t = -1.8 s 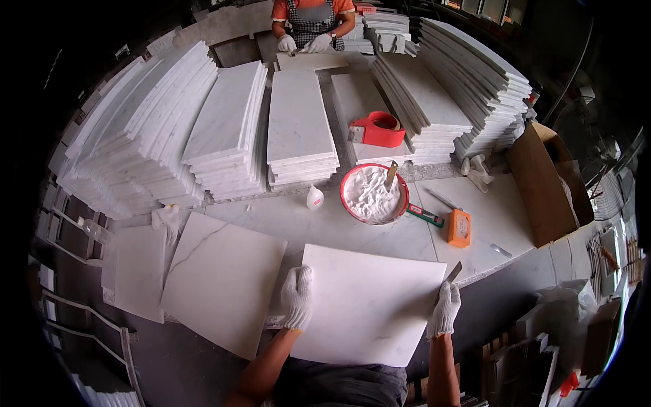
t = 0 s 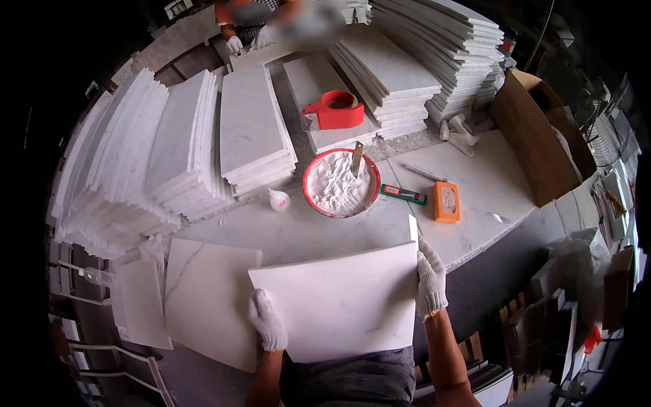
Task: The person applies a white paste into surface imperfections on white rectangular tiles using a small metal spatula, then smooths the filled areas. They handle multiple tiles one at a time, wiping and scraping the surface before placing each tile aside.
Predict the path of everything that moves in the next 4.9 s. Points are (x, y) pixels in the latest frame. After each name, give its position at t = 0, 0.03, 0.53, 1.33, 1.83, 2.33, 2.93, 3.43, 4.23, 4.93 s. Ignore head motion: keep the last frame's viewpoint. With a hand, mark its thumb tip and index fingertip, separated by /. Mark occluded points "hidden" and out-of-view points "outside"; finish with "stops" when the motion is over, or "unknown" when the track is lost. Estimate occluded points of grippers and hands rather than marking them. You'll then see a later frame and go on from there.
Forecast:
white marble tile: (341, 303) (341, 304) (342, 303) (319, 310) (323, 310) (322, 306) stops
small metal spatula: (413, 229) (413, 229) (415, 229) (393, 232) (397, 229) (385, 207) (359, 196) (381, 204) (395, 228) (394, 228)
left hand: (258, 293)/(268, 297) (258, 293)/(268, 297) (256, 293)/(267, 298) (235, 312)/(245, 312) (273, 279)/(249, 263) (328, 266)/(305, 267) (326, 264)/(305, 262) stops
right hand: (419, 255)/(418, 241) (419, 254)/(418, 241) (418, 255)/(416, 241) (398, 249)/(394, 237) (399, 253)/(397, 240) (397, 226)/(394, 213) (375, 197)/(373, 191) (402, 204)/(395, 200) (418, 225)/(409, 218) (418, 225)/(408, 218)

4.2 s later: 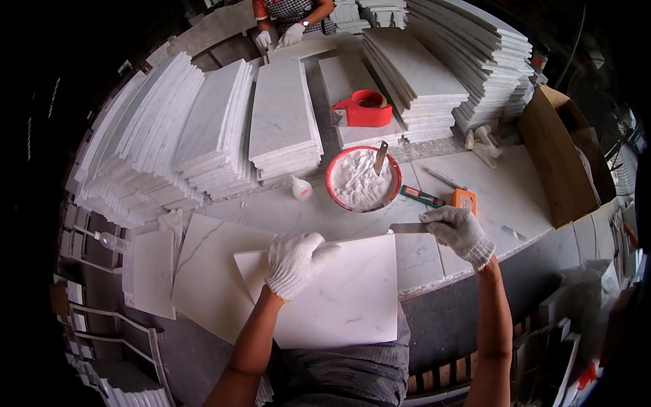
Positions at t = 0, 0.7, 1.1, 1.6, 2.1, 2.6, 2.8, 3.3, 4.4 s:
small metal spatula: (409, 228) (408, 228) (408, 228) (407, 227) (406, 229) (411, 214) (399, 194) hidden (390, 188)
small white squeeze bottle: (302, 189) (302, 189) (302, 189) (302, 189) (302, 189) (302, 189) (302, 189) (302, 189) (414, 200)
right hand: (432, 227)/(424, 220) (431, 227)/(423, 219) (431, 227)/(424, 220) (430, 228)/(424, 219) (425, 233)/(419, 225) (428, 223)/(423, 216) (420, 199)/(416, 191) (368, 182)/(368, 155) (407, 214)/(417, 192)

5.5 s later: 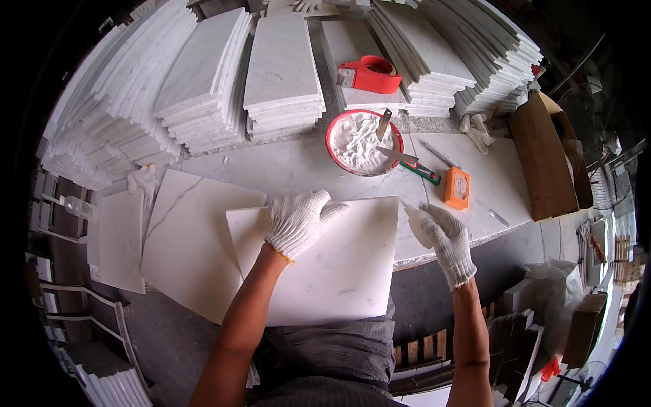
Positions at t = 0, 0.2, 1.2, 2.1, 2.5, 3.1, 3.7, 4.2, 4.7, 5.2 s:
small white squeeze bottle: (419, 224) (419, 223) (420, 221) (419, 220) (419, 221) (421, 221) (453, 234) (461, 216) stops
right hand: (424, 223)/(424, 207) (422, 221)/(422, 206) (422, 215)/(419, 204) (422, 214)/(420, 204) (422, 214)/(420, 204) (425, 216)/(422, 204) (453, 237)/(449, 224) (454, 218)/(468, 213) (453, 253)/(464, 246) (375, 244)/(390, 233)

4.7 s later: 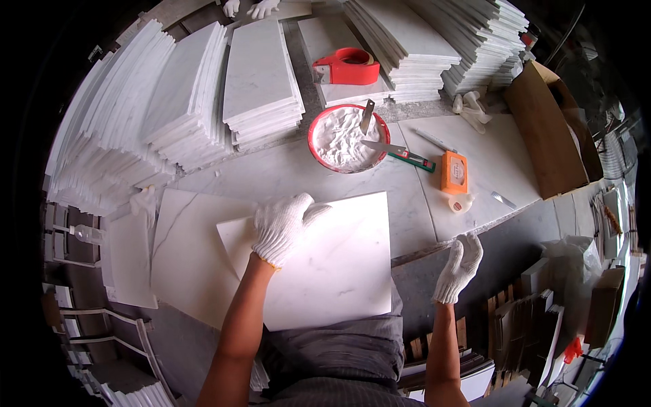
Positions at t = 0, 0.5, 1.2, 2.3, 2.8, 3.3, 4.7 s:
white marble tile: (315, 263) (314, 265) (314, 263) (239, 283) (241, 286) (238, 276) (238, 276)
small metal spatula: (384, 148) (384, 148) (384, 148) (384, 148) (384, 148) (384, 148) (297, 246)
left hand: (329, 210)/(304, 212) (323, 210)/(304, 204) (254, 244)/(232, 235) (203, 213)/(202, 207) (239, 230)/(223, 205) (351, 329)/(358, 302) (303, 313)/(314, 289)
right hand: (456, 243)/(468, 233) (370, 241)/(387, 228) (379, 228)/(390, 232) (296, 275)/(296, 279) (306, 283)/(300, 287) (430, 262)/(416, 256) (324, 241)/(313, 234)

